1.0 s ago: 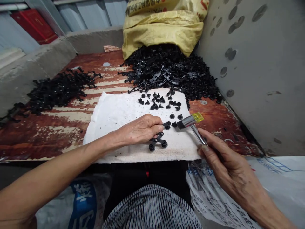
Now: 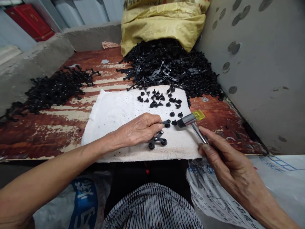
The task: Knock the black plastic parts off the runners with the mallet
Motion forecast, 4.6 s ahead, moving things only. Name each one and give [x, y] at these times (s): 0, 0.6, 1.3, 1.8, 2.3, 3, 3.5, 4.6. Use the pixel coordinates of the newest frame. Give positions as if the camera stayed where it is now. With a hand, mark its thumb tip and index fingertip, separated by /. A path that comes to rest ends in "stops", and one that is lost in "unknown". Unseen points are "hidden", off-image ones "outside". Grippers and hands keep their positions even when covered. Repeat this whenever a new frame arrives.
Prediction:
yellow-tipped mallet: [198, 132] [197, 134] [185, 123] [192, 121] [195, 126] [196, 125] [189, 122] [196, 126]
black plastic scissor linkage: [158, 135] [157, 135] [157, 135] [158, 134] [168, 140] [157, 135] [154, 133] [158, 131]
left hand: [164, 127]/[155, 134] [162, 127]/[153, 133] [161, 126]/[156, 134] [161, 126]/[154, 133] [171, 132]/[166, 128] [162, 127]/[157, 133] [159, 127]/[152, 134] [165, 125]/[158, 134]
right hand: [203, 146]/[196, 127] [202, 147]/[195, 127] [203, 148]/[186, 120] [205, 145]/[192, 118] [183, 131]/[184, 135] [205, 139]/[196, 126] [196, 134]/[186, 120] [200, 137]/[192, 125]

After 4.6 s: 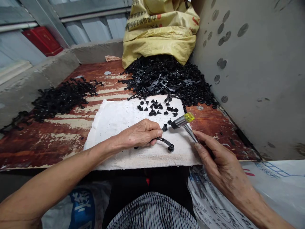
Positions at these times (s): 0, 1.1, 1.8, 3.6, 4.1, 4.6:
yellow-tipped mallet: [192, 134] [180, 125] [194, 125] hidden hidden [217, 122]
black plastic scissor linkage: hidden hidden hidden hidden [127, 79] [131, 104]
left hand: [164, 132]/[157, 141] [163, 134]/[152, 141] [158, 134]/[148, 135] [68, 66]/[63, 71] [133, 86]/[132, 87] [138, 102]/[135, 105]
right hand: [195, 144]/[188, 132] [199, 143]/[177, 122] [204, 142]/[189, 118] unknown

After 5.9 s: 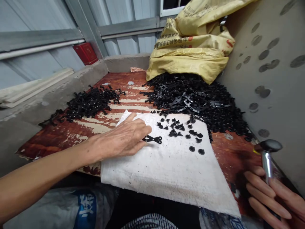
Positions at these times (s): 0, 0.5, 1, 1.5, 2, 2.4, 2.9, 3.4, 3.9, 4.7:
yellow-tipped mallet: [268, 172] [239, 178] [219, 162] [230, 162] [245, 169] [244, 170] [242, 169] [231, 160] [260, 162] [210, 153]
black plastic scissor linkage: [150, 138] [193, 177] [191, 177] [187, 162] [184, 156] [184, 156] [183, 155] [180, 152] [180, 152] [196, 174]
left hand: [145, 142]/[142, 142] [197, 190]/[186, 179] [204, 176]/[191, 181] [198, 157]/[189, 163] [191, 149]/[187, 155] [192, 149]/[187, 155] [190, 148]/[187, 156] [189, 149]/[183, 153] [188, 149]/[183, 153] [204, 173]/[193, 177]
right hand: [259, 171]/[261, 182] [220, 173]/[212, 172] [206, 164]/[198, 163] [219, 162]/[211, 157] [231, 167]/[227, 162] [230, 167]/[227, 162] [228, 167]/[224, 161] [237, 177]/[228, 150] [252, 182]/[251, 150] [208, 158]/[205, 158]

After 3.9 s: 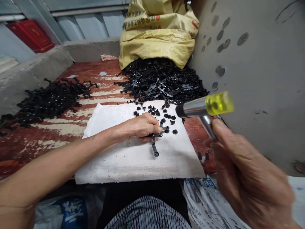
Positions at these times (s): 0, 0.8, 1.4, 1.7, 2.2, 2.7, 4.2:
yellow-tipped mallet: [210, 128] [177, 131] [191, 126] [203, 132] [203, 132] [202, 132] [212, 136]
black plastic scissor linkage: [154, 135] [167, 152] [164, 135] [164, 131] stops
left hand: [161, 132]/[156, 136] [173, 150]/[164, 155] [170, 131]/[165, 131] [169, 128]/[165, 129] [169, 128]/[166, 129] [169, 128]/[167, 129] [170, 128]/[165, 126]
right hand: [207, 147]/[200, 119] [175, 135]/[174, 136] [186, 128]/[185, 130] [197, 130]/[199, 134] [197, 131]/[198, 133] [197, 130]/[197, 133] [218, 151]/[213, 127]

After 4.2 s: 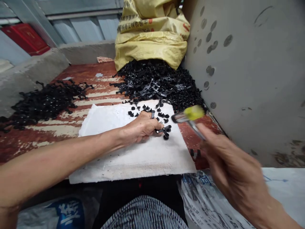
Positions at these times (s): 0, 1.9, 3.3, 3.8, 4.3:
yellow-tipped mallet: [198, 132] hidden [187, 125] stops
left hand: [162, 127]/[157, 125] [162, 127]/[157, 124] [154, 123]/[148, 125] [154, 123]/[151, 125] [154, 124]/[151, 127]

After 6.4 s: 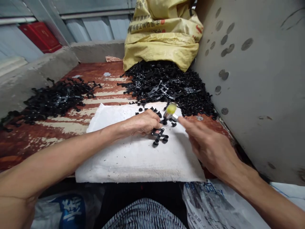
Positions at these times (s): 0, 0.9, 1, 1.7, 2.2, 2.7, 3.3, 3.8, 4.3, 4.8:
yellow-tipped mallet: [188, 116] [189, 118] [181, 123] [177, 131] [181, 132] [192, 136] [205, 140] [205, 140] [206, 141] [202, 142]
black plastic scissor linkage: [159, 132] [160, 138] [162, 144] [157, 144] [154, 142] [155, 139] [162, 139] [165, 139] [164, 139] [160, 134]
left hand: [162, 127]/[158, 130] [165, 132]/[159, 137] [168, 137]/[161, 142] [163, 134]/[154, 138] [160, 131]/[156, 141] [163, 134]/[159, 138] [172, 135]/[169, 140] [175, 137]/[170, 141] [175, 137]/[166, 141] [169, 138]/[159, 139]

